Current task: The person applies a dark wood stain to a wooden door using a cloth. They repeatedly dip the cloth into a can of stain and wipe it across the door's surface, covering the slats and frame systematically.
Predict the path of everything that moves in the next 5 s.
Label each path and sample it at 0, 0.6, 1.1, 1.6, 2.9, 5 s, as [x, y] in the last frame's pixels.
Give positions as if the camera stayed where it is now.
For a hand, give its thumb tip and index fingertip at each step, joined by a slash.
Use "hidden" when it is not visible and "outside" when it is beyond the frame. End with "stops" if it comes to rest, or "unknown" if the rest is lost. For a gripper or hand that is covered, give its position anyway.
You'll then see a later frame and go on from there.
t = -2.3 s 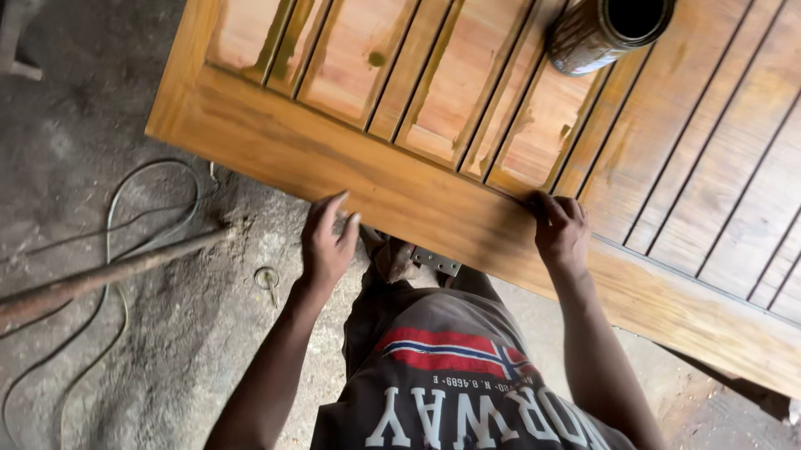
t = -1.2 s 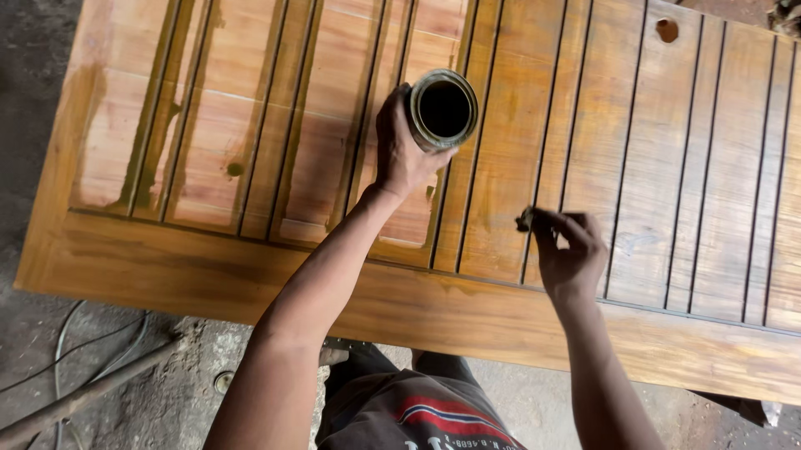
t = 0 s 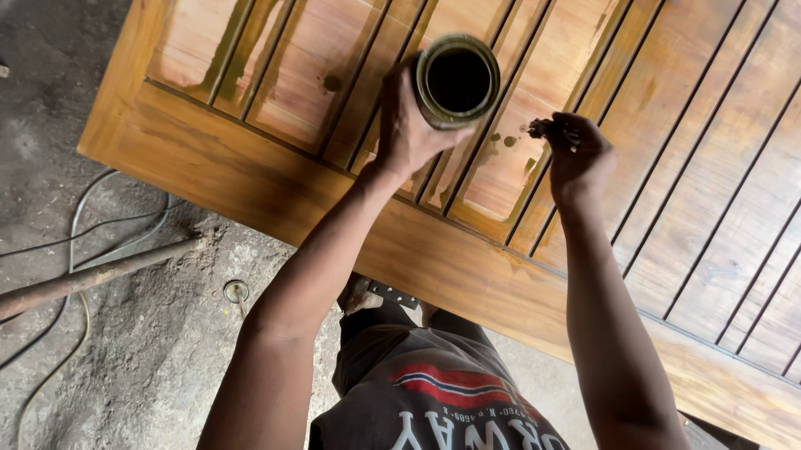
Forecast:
open can of wood stain: [456, 82] [449, 62] [449, 52] [447, 56] [442, 50] [449, 70]
small stain-soaked cloth: [541, 129] [531, 94] [531, 75] [509, 131] hidden [514, 70]
left hand: [482, 124]/[426, 56] [437, 118]/[386, 52] [454, 117]/[401, 53] [462, 116]/[397, 55] [459, 111]/[397, 56] [467, 115]/[403, 58]
right hand: [551, 129]/[549, 120] [531, 123]/[525, 89] [521, 113]/[528, 64] [489, 161]/[509, 120] unknown

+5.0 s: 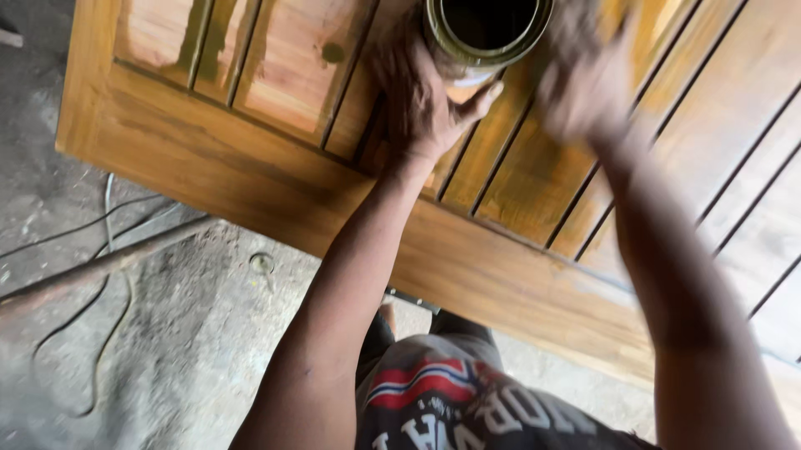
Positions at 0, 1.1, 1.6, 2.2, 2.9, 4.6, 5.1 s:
open can of wood stain: [483, 31] [492, 23] [482, 26] [482, 28] [480, 33] [467, 10] [462, 33]
small stain-soaked cloth: [573, 25] hidden hidden outside outside [625, 58] outside
left hand: [506, 90]/[421, 17] [501, 96]/[428, 17] [500, 93]/[423, 14] [504, 92]/[431, 13] [500, 88]/[428, 10] [491, 79]/[420, 22] [488, 97]/[412, 24]

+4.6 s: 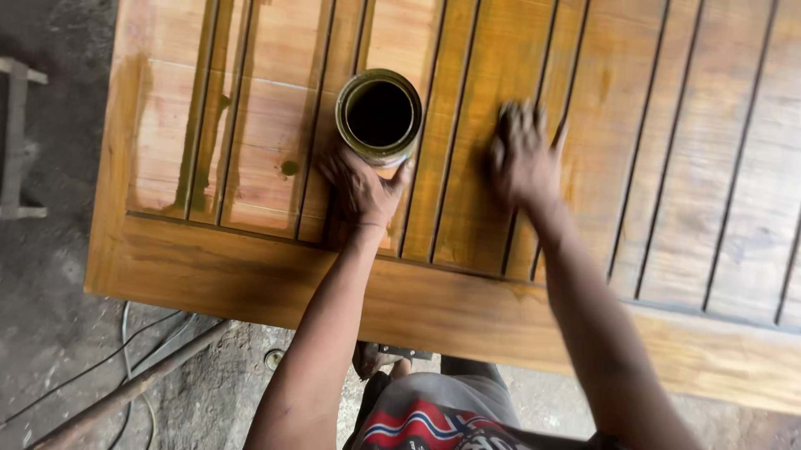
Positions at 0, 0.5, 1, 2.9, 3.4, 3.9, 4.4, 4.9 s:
open can of wood stain: [378, 117] [377, 124] [381, 120] [382, 120] [389, 149] [387, 146] [386, 143] [384, 139]
small stain-soaked cloth: [511, 117] outside hidden hidden hidden [530, 279] [528, 287] [557, 304]
left hand: [411, 158]/[347, 133] [411, 172]/[340, 137] [413, 166]/[341, 131] [413, 167]/[343, 133] [413, 166]/[341, 141] [376, 227]/[307, 205] [390, 374]/[371, 353] [501, 372]/[500, 344]
right hand: [495, 145]/[513, 106] outside unknown

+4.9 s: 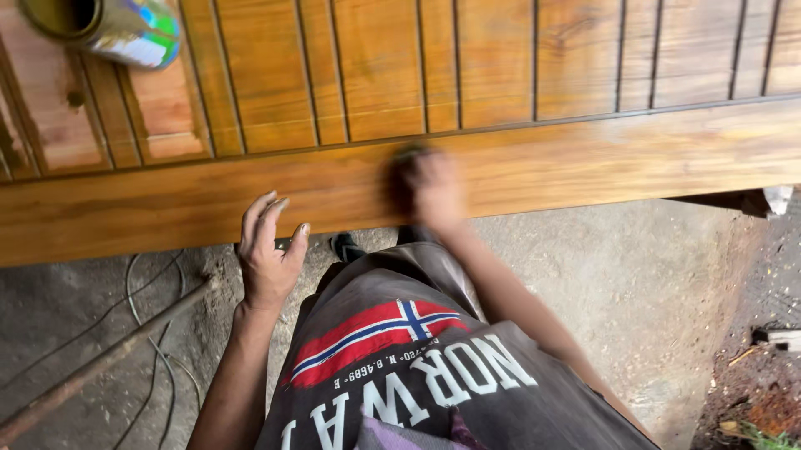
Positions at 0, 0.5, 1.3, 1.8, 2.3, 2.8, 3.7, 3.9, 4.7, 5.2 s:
small stain-soaked cloth: [411, 162] [696, 130] [602, 103] [621, 138] [456, 151] [586, 145] [123, 165] [164, 178] outside outside
left hand: [305, 228]/[282, 200] [311, 221]/[293, 196] [361, 198]/[350, 169] [354, 200]/[343, 171] [359, 198]/[348, 170] [252, 258]/[229, 240] [103, 370]/[80, 362] [87, 359]/[62, 350] outside outside
right hand: [423, 188]/[416, 168] [682, 138]/[679, 129] [606, 95]/[607, 98] [642, 129]/[632, 131] [478, 183]/[466, 154] [551, 152]/[548, 130] [132, 173]/[122, 169] [161, 182]/[161, 177] outside outside

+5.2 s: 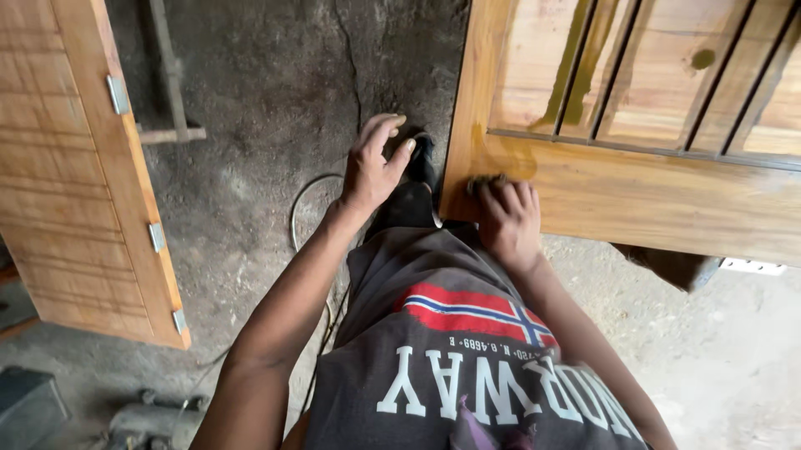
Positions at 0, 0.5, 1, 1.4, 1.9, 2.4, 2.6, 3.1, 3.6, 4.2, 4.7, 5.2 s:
small stain-soaked cloth: [486, 186] [525, 201] [480, 58] [466, 61] outside outside outside outside outside outside outside outside
left hand: [410, 146]/[402, 121] [409, 126]/[405, 96] outside outside outside outside outside outside outside outside outside outside
right hand: [484, 213]/[482, 182] [521, 217]/[520, 197] [463, 55]/[470, 45] [461, 69]/[461, 49] outside outside outside outside outside outside outside outside

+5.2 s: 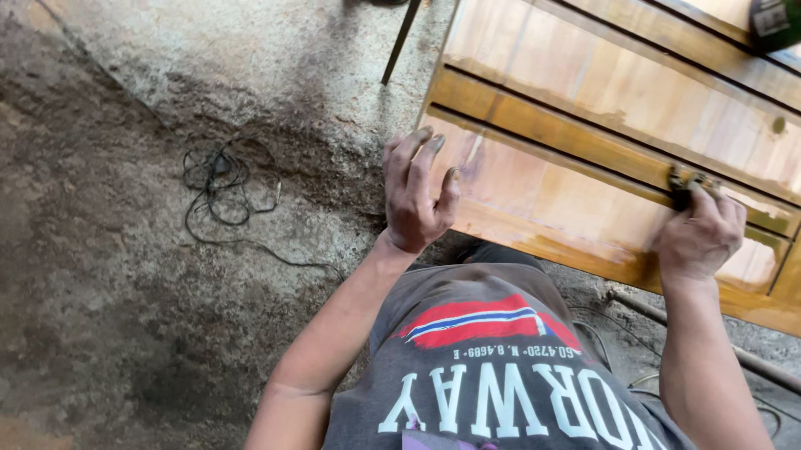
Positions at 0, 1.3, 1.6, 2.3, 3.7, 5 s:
open can of wood stain: [776, 22] hidden hidden hidden hidden outside
small stain-soaked cloth: [686, 188] [670, 185] [794, 227] [708, 226] [437, 135] [789, 151]
left hand: [452, 168]/[436, 140] [520, 162]/[502, 120] [520, 160]/[505, 119] [518, 159]/[505, 121] [347, 231]/[324, 210] outside
right hand: [669, 190]/[665, 177] [626, 219]/[665, 195] [751, 232]/[777, 218] [658, 242]/[679, 215] [447, 172]/[442, 141] [780, 156]/[783, 153]

